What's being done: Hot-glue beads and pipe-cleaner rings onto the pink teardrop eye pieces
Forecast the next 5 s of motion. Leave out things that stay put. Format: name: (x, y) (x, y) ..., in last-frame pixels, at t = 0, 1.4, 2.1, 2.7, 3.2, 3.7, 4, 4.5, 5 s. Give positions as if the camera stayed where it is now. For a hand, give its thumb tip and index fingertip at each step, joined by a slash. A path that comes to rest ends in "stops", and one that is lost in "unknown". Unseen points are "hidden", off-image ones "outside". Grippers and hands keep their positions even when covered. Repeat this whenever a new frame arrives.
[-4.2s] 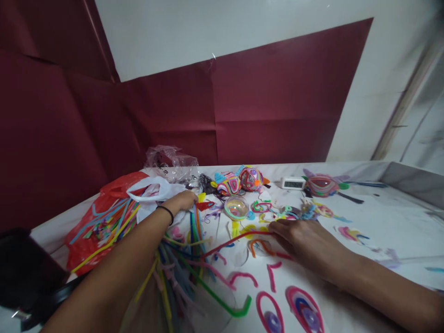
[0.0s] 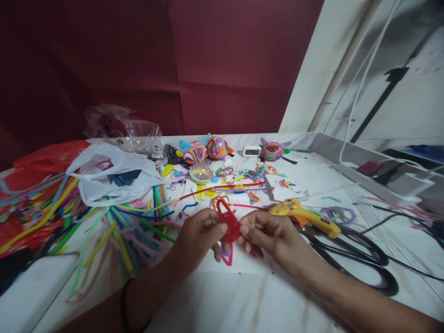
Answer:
looped red pipe cleaner bundle: (229, 222) (234, 227) (236, 225) (238, 234) (237, 235) (233, 225) (237, 231) (232, 231) (236, 232)
left hand: (231, 226)/(228, 229) (232, 225)/(234, 234) (232, 223)/(230, 234) (232, 228)/(232, 239) (228, 225)/(231, 235) (226, 221)/(226, 231) (229, 226)/(229, 235) (230, 232)/(232, 237) (235, 232)/(238, 230)
right hand: (236, 231)/(241, 237) (238, 232)/(242, 245) (240, 231)/(249, 239) (244, 231)/(256, 249) (242, 245)/(237, 244) (237, 234)/(245, 242) (237, 239)/(241, 244) (247, 240)/(238, 239) (255, 236)/(245, 241)

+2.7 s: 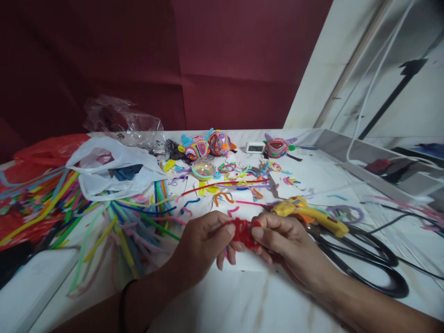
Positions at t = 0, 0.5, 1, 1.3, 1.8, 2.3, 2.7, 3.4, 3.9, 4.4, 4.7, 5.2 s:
looped red pipe cleaner bundle: (243, 231) (241, 232) (238, 222) (241, 228) (236, 228) (240, 229) (237, 233) (234, 246) (226, 265) (244, 259) (236, 266) (235, 271)
left hand: (237, 226)/(236, 236) (233, 222)/(235, 232) (230, 218)/(229, 228) (233, 223)/(233, 232) (234, 229)/(236, 234) (239, 229)/(242, 227) (240, 237)/(245, 236) (240, 231)/(241, 235) (240, 243)/(243, 246) (236, 232)/(240, 235) (239, 241)/(248, 243) (251, 246)/(244, 243)
right hand: (250, 229)/(262, 248) (247, 243)/(241, 242) (243, 232)/(250, 239) (242, 237)/(246, 242) (252, 238)/(243, 237) (261, 234)/(250, 239) (256, 251)/(243, 251) (257, 238)/(246, 240) (256, 255)/(240, 260) (263, 249)/(246, 249) (261, 254)/(241, 252) (259, 255)/(244, 262)

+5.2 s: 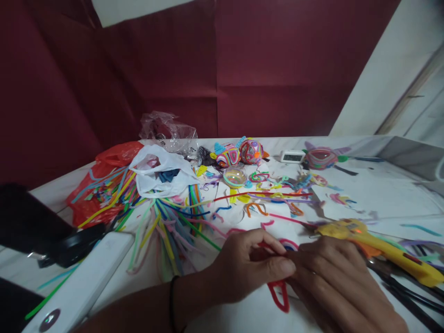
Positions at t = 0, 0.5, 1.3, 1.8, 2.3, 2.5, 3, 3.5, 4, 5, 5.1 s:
looped red pipe cleaner bundle: (277, 287) (287, 264) (286, 262) (288, 265) (286, 261) (293, 254) (279, 254) (272, 253) (275, 250) (261, 240) (261, 239)
left hand: (296, 264)/(284, 260) (278, 253)/(284, 245) (273, 246)/(278, 243) (282, 250)/(280, 244) (277, 244)/(279, 251) (273, 237)/(276, 243) (287, 267)/(281, 265) (275, 247)/(277, 251) (270, 248)/(271, 253) (263, 239)/(265, 243) (263, 237)/(264, 244)
right hand: (308, 276)/(288, 279) (297, 254)/(295, 253) (296, 247)/(296, 242) (298, 253)/(296, 251) (299, 257)/(300, 261) (304, 245)/(307, 251) (310, 264)/(304, 267) (316, 260)/(314, 266) (299, 257)/(290, 256) (282, 185)/(280, 182) (272, 182)/(270, 177)

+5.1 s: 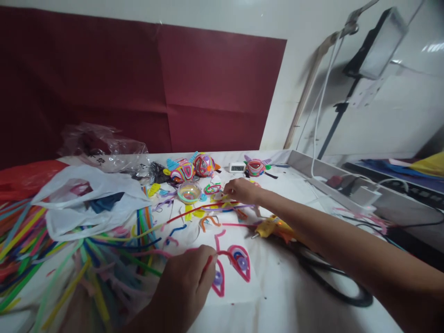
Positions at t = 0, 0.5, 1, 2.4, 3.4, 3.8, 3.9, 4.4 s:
looped red pipe cleaner bundle: (211, 260) (209, 258) (208, 257) (207, 261) (202, 269) (207, 278) (206, 278) (200, 271)
left hand: (212, 258)/(215, 263) (209, 254)/(212, 263) (207, 252)/(212, 262) (213, 258)/(213, 266) (208, 260)/(217, 257) (210, 266)/(217, 267) (209, 266)/(216, 267) (206, 259)/(212, 260)
right hand: (222, 196)/(221, 191) (218, 190)/(218, 187) (216, 185)/(216, 182) (221, 273)/(228, 271) (213, 271)/(222, 272) (219, 271)/(224, 276) (218, 269)/(224, 277) (219, 264)/(222, 269)

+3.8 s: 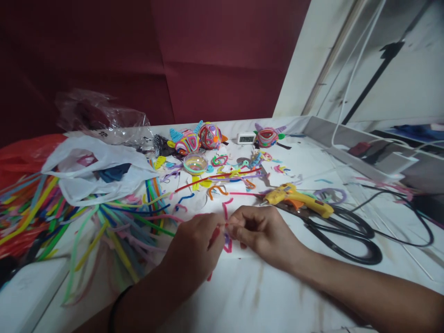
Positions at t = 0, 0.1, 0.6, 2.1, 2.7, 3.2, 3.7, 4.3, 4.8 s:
looped red pipe cleaner bundle: (214, 238) (213, 238) (206, 232) (249, 246) (317, 261) (297, 266) (293, 266) (298, 272) (292, 273)
left hand: (216, 228)/(223, 229) (216, 228)/(223, 229) (213, 222)/(218, 223) (238, 227)/(234, 225) (229, 244)/(226, 224) (227, 250)/(226, 222) (226, 249)/(227, 221) stops
right hand: (225, 232)/(231, 237) (225, 230)/(231, 237) (225, 226)/(228, 230) (242, 204)/(243, 203) (283, 231)/(277, 232) (273, 238)/(261, 241) (270, 236)/(259, 237) (274, 239)/(262, 241) (268, 237)/(255, 243)

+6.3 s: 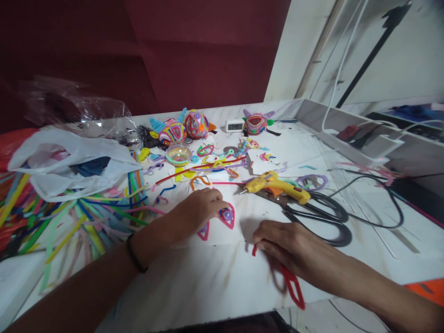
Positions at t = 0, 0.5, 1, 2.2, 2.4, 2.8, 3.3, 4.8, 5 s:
looped red pipe cleaner bundle: (288, 276) (289, 276) (286, 276) (283, 277) (282, 277) (277, 255) (270, 250) (274, 251) (274, 252)
left hand: (219, 212)/(228, 211) (219, 210)/(228, 211) (215, 208)/(226, 209) (220, 210)/(227, 211) (219, 209)/(227, 209) (216, 211)/(220, 210) (219, 216)/(224, 210) (226, 223)/(226, 206) (227, 231)/(232, 214)
right hand: (259, 241)/(253, 250) (260, 244)/(255, 253) (258, 245)/(253, 254) (255, 245)/(250, 256) (255, 246)/(250, 256) (253, 223)/(239, 213) (249, 221)/(238, 224) (251, 221)/(243, 224) (252, 222)/(242, 224)

